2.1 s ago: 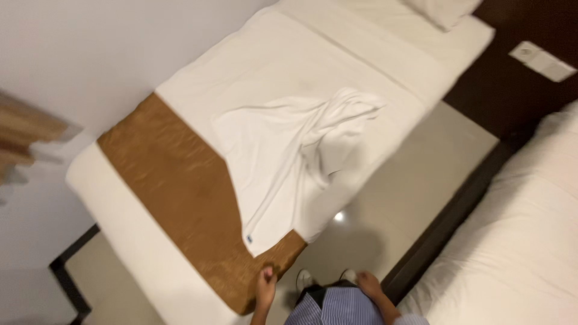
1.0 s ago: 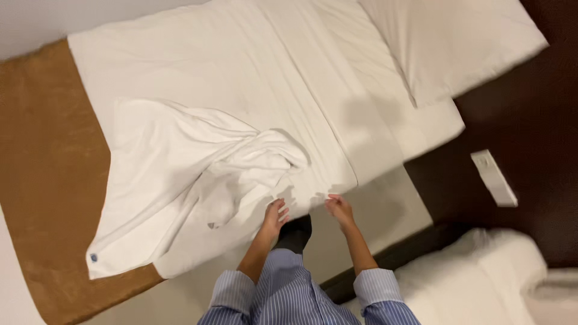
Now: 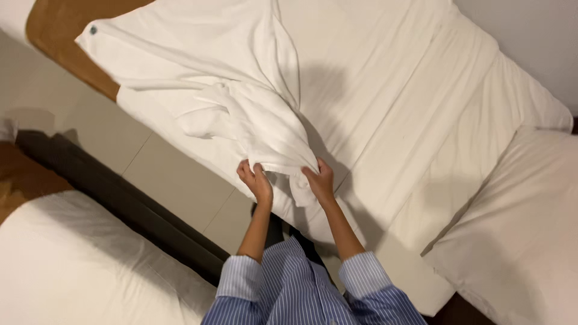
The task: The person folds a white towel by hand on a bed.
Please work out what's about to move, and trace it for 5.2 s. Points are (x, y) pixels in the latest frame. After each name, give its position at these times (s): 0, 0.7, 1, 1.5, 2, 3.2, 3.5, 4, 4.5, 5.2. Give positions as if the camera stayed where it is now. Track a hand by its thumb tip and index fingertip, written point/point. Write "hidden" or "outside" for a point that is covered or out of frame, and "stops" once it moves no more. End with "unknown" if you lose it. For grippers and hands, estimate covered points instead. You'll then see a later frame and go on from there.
white towel: (230, 81) (238, 88) (245, 93) (235, 81) (235, 94) (243, 94) (242, 98) (244, 107) (254, 120) (270, 132)
left hand: (259, 164)/(254, 160) (275, 197)/(280, 199) (292, 193)/(279, 193) (301, 183)/(293, 185) (312, 187)/(288, 201) (328, 192)/(326, 189) (318, 188)/(319, 186) (322, 204)/(320, 200) (312, 228)/(310, 217) (321, 289)/(318, 284)
right hand: (300, 167)/(305, 159) (309, 169)/(285, 179) (310, 178)/(317, 161) (302, 151)/(300, 154) (332, 169)/(328, 166) (344, 194)/(343, 189) (363, 192)/(351, 190) (391, 194)/(373, 194) (379, 219)/(387, 205) (381, 275)/(392, 272)

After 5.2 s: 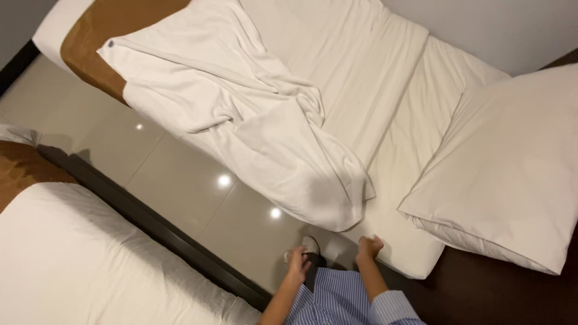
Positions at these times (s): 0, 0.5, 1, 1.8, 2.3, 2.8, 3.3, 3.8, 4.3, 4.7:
white towel: (248, 117) (248, 117) (248, 117) (248, 117) (249, 90) (232, 42) (187, 55) (198, 61) (235, 42) (221, 46)
left hand: (302, 248)/(300, 247) (222, 242)/(223, 240) (155, 185)/(159, 184) (178, 33)/(183, 30) (208, 15)/(210, 6) outside (143, 31)/(144, 24) (127, 37)/(128, 35) (149, 42)/(146, 42) (133, 41)/(131, 34)
right hand: (364, 238)/(375, 237) (305, 236)/(305, 236) (253, 211)/(252, 207) (240, 69)/(246, 71) (238, 11)/(247, 8) outside (154, 39)/(163, 29) (130, 66)/(137, 55) (159, 56)/(165, 69) (147, 62)/(149, 74)

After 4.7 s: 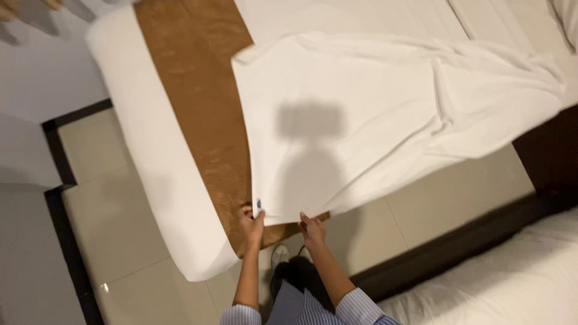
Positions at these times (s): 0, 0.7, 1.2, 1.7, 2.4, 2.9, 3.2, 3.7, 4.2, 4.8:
white towel: (384, 117) (399, 138) (411, 163) (353, 130) (353, 130) (353, 130) (372, 132) (374, 133) (379, 116) (385, 109)
left hand: (263, 210)/(251, 207) (288, 172)/(283, 160) (287, 137)/(279, 121) (264, 117)/(251, 101) (418, 161)/(417, 150) (400, 70)/(397, 56) (382, 74)/(378, 70) (388, 67)/(386, 59) (390, 45)/(388, 39) (386, 32)/(385, 30)
right hand: (299, 210)/(307, 216) (294, 149)/(294, 150) (282, 95)/(285, 98) (312, 145)/(311, 145) (482, 206)/(479, 204) (477, 96)/(475, 89) (447, 64)/(443, 54) (429, 68)/(432, 60) (440, 46)/(439, 41) (449, 28)/(456, 23)

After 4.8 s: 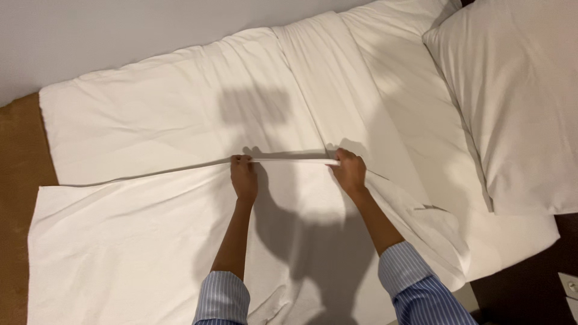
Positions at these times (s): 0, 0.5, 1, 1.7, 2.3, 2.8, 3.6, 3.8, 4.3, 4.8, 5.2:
white towel: (262, 244) (243, 241) (266, 254) (291, 248) (288, 235) (291, 252) (311, 249) (315, 249) (347, 253) (346, 241) (226, 216)
left hand: (252, 165)/(251, 161) (317, 205)/(307, 181) (375, 192)/(378, 175) (376, 161)/(376, 158) (388, 160)/(387, 142) (432, 219)/(435, 200) (465, 263)/(465, 258) (460, 263)/(458, 259) (448, 309)/(453, 305) outside outside
right hand: (330, 167)/(337, 163) (365, 192)/(374, 187) (402, 204)/(405, 198) (444, 171)/(446, 170) (440, 194)/(455, 183) (449, 206)/(458, 194) (444, 203)/(453, 183) (442, 242)/(442, 242) (443, 287)/(437, 279) (438, 304)/(434, 292) (468, 291)/(465, 286)

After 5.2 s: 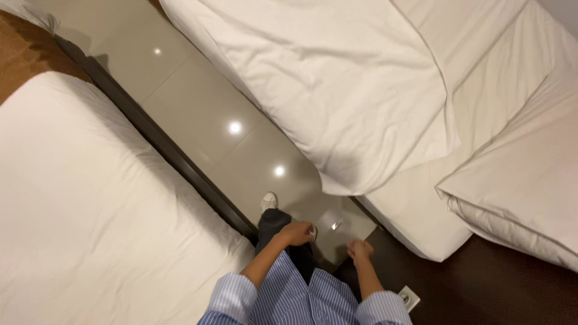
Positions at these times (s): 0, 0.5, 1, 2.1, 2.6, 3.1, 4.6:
white towel: (330, 77) (330, 77) (330, 77) outside outside outside (355, 45)
left hand: (315, 237)/(312, 234) (242, 146)/(244, 144) outside outside outside outside (363, 16)/outside
right hand: (353, 241)/(355, 239) (332, 228)/(330, 225) (327, 116)/(328, 120) outside outside (313, 17)/(317, 9) (451, 99)/(455, 100)

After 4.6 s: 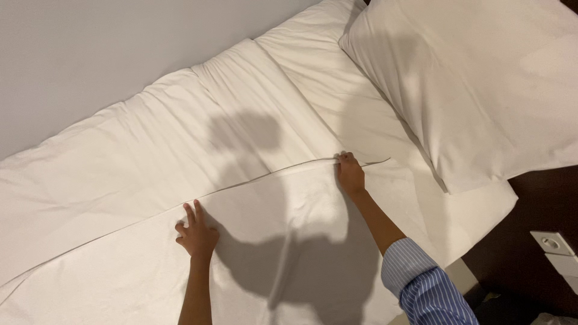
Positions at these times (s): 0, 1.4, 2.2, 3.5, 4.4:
white towel: (248, 257) (264, 241) (270, 241) (267, 244) (265, 244)
left hand: (210, 231)/(195, 204) (211, 229)/(205, 202) (219, 217)/(204, 198) (223, 221)/(217, 196) (222, 220)/(215, 196)
right hand: (337, 164)/(337, 158) (366, 146)/(369, 145) (376, 157)/(378, 159) (371, 154)/(373, 145) (362, 160)/(359, 156)

